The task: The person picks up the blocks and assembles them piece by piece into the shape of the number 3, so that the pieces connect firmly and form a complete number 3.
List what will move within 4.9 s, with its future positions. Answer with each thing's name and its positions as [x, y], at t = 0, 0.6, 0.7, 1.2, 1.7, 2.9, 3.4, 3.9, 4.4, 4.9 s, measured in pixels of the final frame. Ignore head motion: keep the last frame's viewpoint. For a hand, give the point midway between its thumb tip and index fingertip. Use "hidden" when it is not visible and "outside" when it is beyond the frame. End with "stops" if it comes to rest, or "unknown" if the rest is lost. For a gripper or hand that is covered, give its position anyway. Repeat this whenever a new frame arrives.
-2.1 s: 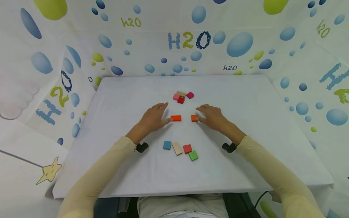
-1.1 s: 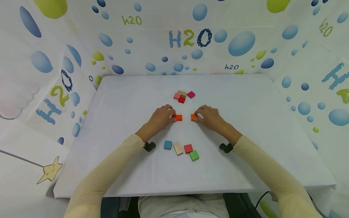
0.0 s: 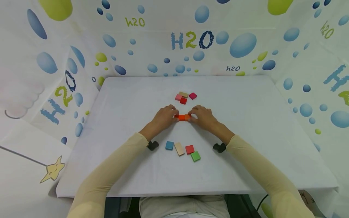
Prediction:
light red square block: [190, 150] [190, 150] [190, 150] [190, 150] [189, 149] [198, 125] [197, 123] [197, 118] [193, 111] [192, 111]
right hand: [184, 117] [183, 118] [183, 117] [183, 139] [183, 149] [194, 124] [193, 121] [192, 116] [189, 110] [187, 110]

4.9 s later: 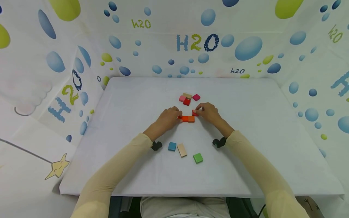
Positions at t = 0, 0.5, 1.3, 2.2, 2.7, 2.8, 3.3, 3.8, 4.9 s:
magenta square block: [196, 97] [196, 97] [196, 97] [196, 97] [196, 100] [196, 102] [193, 106] stops
right hand: [190, 111] [189, 112] [189, 112] [195, 97] [195, 100] [194, 102] [191, 105] stops

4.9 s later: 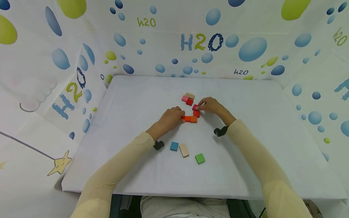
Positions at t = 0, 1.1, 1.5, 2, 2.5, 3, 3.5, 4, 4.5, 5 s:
natural wood rectangular block: [190, 96] [190, 96] [190, 96] [189, 95] [180, 96] [179, 96] [184, 101] [185, 105] stops
red square block: [189, 102] [189, 102] [189, 102] [189, 102] [177, 100] stops
pink square block: [185, 98] [185, 98] [185, 98] [185, 98] [173, 96] stops
right hand: [194, 108] [194, 106] [192, 98] [187, 98] [177, 98] [179, 97] [184, 102] [184, 106] stops

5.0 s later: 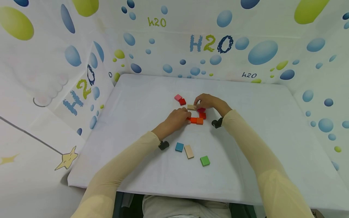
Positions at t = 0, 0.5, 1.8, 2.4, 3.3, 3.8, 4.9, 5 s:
green square block: [205, 161] [205, 161] [205, 161] [205, 161] [205, 161] [205, 161] [204, 137] [204, 134]
right hand: [191, 108] [187, 103] [180, 105] [181, 106] [189, 111] [203, 158] [202, 138] [202, 135]

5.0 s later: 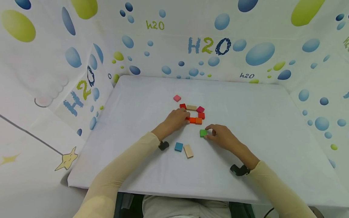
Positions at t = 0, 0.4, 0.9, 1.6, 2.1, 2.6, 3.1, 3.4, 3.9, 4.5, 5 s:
pink square block: [177, 98] [177, 98] [177, 98] [177, 98] [177, 98] [177, 98] [177, 98] [177, 97] [181, 95] [215, 103] [214, 131]
green square block: [203, 133] [203, 129] [202, 128] stops
right hand: [201, 134] [200, 130] [200, 128] [199, 127] [200, 125] [190, 103] [173, 97] [175, 97] [179, 97] [213, 105] [212, 133]

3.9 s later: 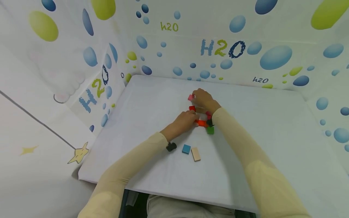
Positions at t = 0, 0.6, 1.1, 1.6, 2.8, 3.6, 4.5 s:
pink square block: [191, 97] [226, 108] [224, 136] [221, 141] [211, 138] stops
right hand: [189, 99] [223, 110] [221, 138] [218, 141] [208, 140] [191, 157] [195, 150]

